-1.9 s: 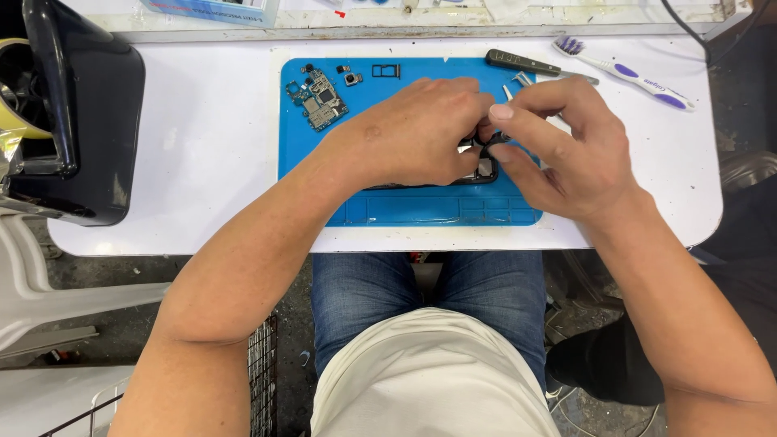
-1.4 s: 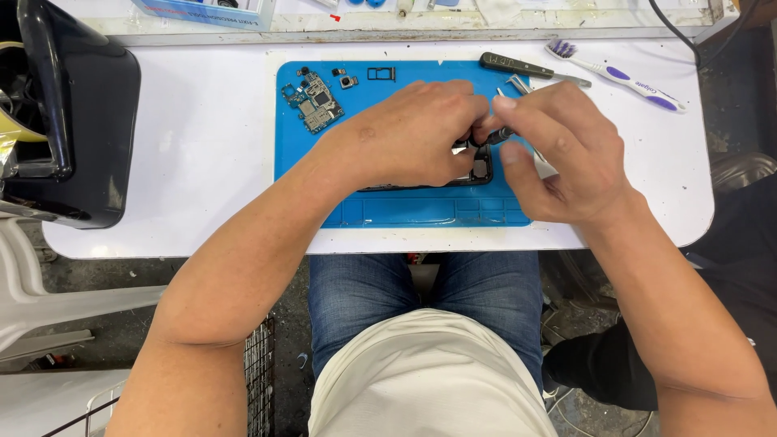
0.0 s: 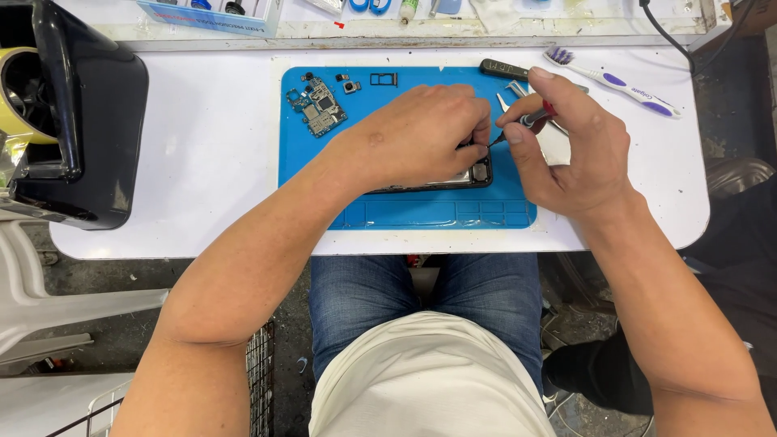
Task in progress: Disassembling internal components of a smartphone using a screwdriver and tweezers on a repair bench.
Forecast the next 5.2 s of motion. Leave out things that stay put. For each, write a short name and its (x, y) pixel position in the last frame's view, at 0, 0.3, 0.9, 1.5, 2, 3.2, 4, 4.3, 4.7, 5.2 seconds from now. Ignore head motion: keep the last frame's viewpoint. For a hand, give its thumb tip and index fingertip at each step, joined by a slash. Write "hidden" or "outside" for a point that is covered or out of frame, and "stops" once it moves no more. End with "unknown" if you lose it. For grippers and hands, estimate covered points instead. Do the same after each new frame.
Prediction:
precision screwdriver with red cap: (526, 123) (550, 113) (559, 106) (549, 108) (522, 119) (505, 132) (511, 134) (515, 134) (516, 130) (516, 138)
left hand: (479, 146)/(474, 149) (483, 138)/(464, 143) (460, 110)/(454, 122) (329, 73)/(312, 96) (482, 148)/(482, 157) (479, 143)/(495, 143) (466, 156)/(470, 153) (469, 157)/(470, 156) stops
right hand: (514, 123)/(539, 82) (539, 111)/(570, 63) (547, 104)/(581, 56) (536, 107)/(564, 57) (504, 124)/(531, 76) (504, 146)/(503, 107) (496, 141)/(521, 85) (495, 144)/(524, 89) (499, 141)/(528, 85) (499, 143)/(525, 94)

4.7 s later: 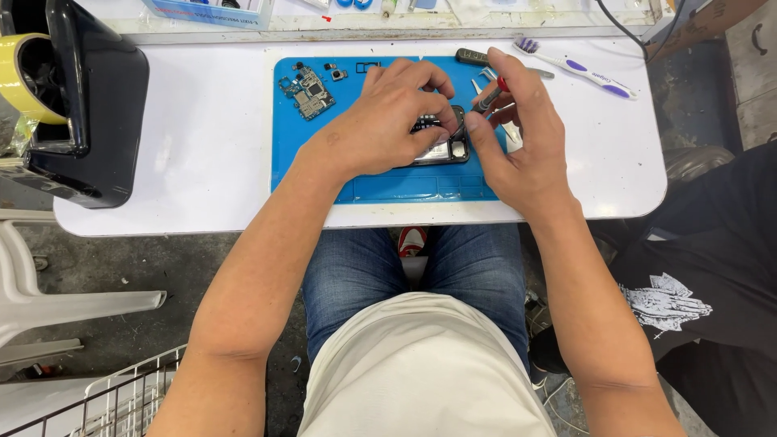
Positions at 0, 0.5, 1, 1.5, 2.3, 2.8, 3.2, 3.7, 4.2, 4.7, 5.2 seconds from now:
precision screwdriver with red cap: (486, 102) (486, 108) (483, 110) (487, 107) (488, 105) (490, 102) (493, 102) (493, 103) (499, 103) (491, 106) (503, 101)
right hand: (472, 114)/(492, 59) (472, 115)/(490, 66) (470, 119)/(489, 69) (483, 117)/(500, 62) (485, 117)/(504, 60) (476, 112)/(504, 57) (487, 114)/(514, 52) (483, 112)/(514, 50) (482, 110)/(514, 48) (480, 120)/(511, 53) (485, 111)/(535, 45)

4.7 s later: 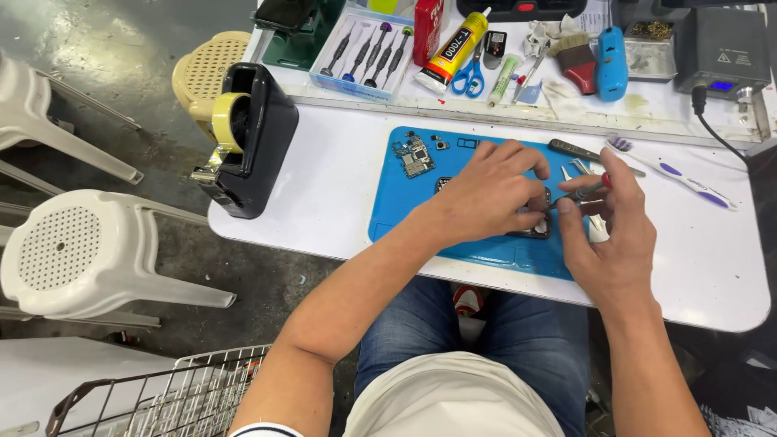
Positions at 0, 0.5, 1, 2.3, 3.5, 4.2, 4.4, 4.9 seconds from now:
precision screwdriver with red cap: (580, 194) (593, 192) (612, 193) (604, 190) (585, 196) stops
left hand: (540, 217)/(529, 209) (538, 216)/(527, 212) (535, 191)/(524, 194) (447, 118)/(454, 135) (554, 222)/(539, 211) (555, 212)/(535, 208) stops
right hand: (567, 204)/(606, 155) (574, 198)/(631, 153) (595, 193)/(663, 153) (589, 190)/(632, 151) (570, 192)/(595, 161) (572, 202)/(602, 167) (579, 207)/(603, 165) (577, 206)/(615, 161)

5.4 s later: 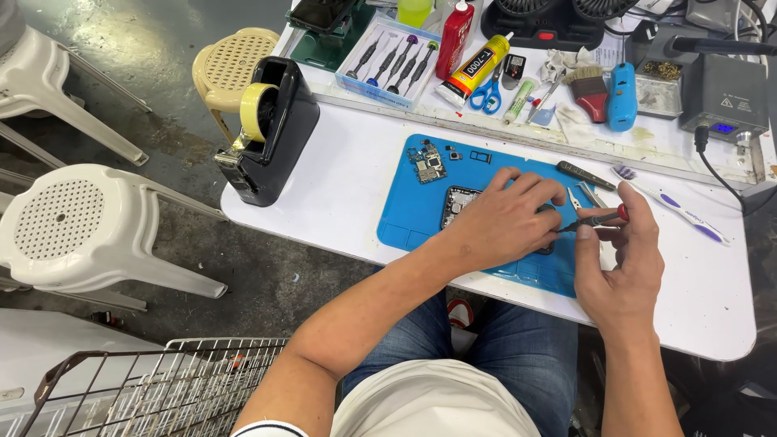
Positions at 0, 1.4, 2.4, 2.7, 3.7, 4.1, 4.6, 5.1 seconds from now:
precision screwdriver with red cap: (595, 221) (618, 223) (598, 219) (602, 206) (623, 215) (628, 216) (626, 219) (615, 227)
left hand: (556, 233)/(544, 226) (574, 232)/(571, 231) (561, 232)/(552, 225) (561, 226)/(555, 226) (569, 230)/(560, 224) (459, 154)/(460, 151) (447, 142)/(466, 134) (550, 237)/(558, 231)
right hand: (589, 230)/(625, 188) (611, 233)/(646, 195) (591, 224)/(620, 181) (599, 211)/(618, 173) (604, 218)/(618, 204) (607, 217)/(672, 183) (604, 221)/(667, 187) (590, 227)/(638, 194)

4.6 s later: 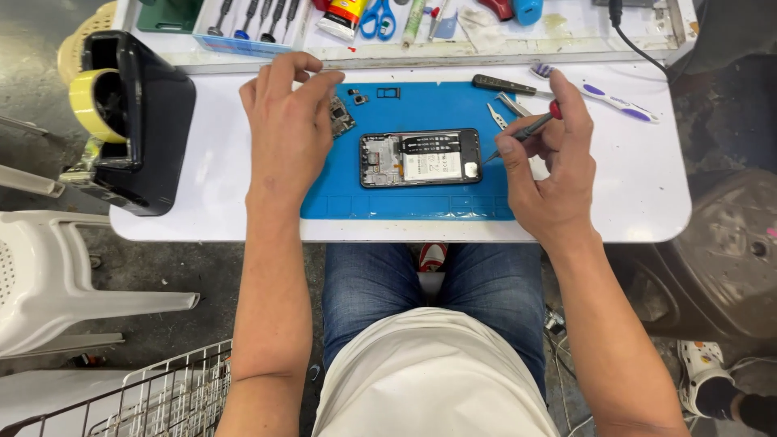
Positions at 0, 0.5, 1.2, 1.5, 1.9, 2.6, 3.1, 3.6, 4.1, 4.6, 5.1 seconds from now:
precision screwdriver with red cap: (527, 131) (516, 143) (502, 154) (502, 154) (508, 152) (508, 148) (502, 153) (506, 148) (501, 154) (506, 150) (500, 154)
left hand: (322, 90)/(339, 75) (458, 171)/(463, 163) (454, 175)/(460, 176) stops
right hand: (507, 139)/(558, 83) (493, 150)/(530, 99) (483, 156)/(500, 122) (498, 165)/(504, 122) (508, 160)/(523, 110) (498, 154)/(515, 105) (505, 160)/(509, 112) (501, 152)/(516, 103) (505, 159)/(516, 109) (500, 152)/(520, 100) (499, 161)/(509, 110)

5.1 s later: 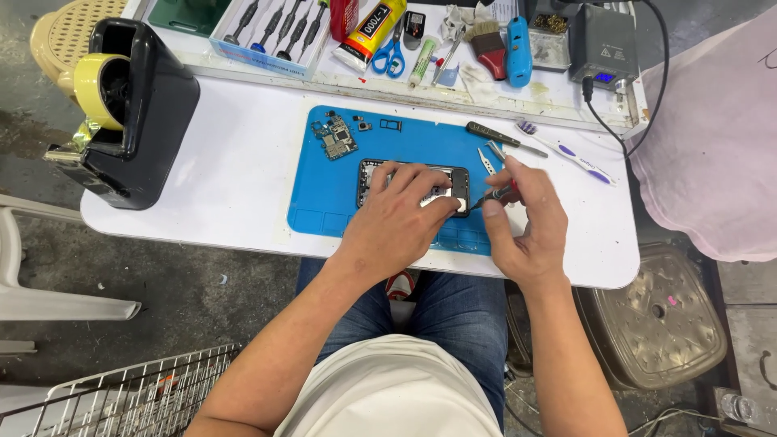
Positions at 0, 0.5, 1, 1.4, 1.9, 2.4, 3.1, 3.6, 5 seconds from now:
precision screwdriver with red cap: (497, 193) (501, 190) (501, 190) (499, 192) (505, 192) (503, 190) (533, 180) (542, 180) (506, 187)
left hand: (449, 209)/(450, 206) (453, 212)/(449, 206) (457, 221)/(450, 206) (457, 218)/(450, 205) (456, 216)/(451, 204) (456, 216)/(450, 206) (467, 209)/(460, 203) (464, 204)/(460, 204) (447, 213)/(440, 188)
right hand: (494, 199)/(510, 156) (500, 195)/(517, 152) (492, 194)/(517, 152) (500, 197)/(518, 155) (492, 194)/(530, 153) (490, 190)/(528, 146) (522, 176)/(574, 137) (529, 176)/(582, 141) (489, 194)/(533, 153)

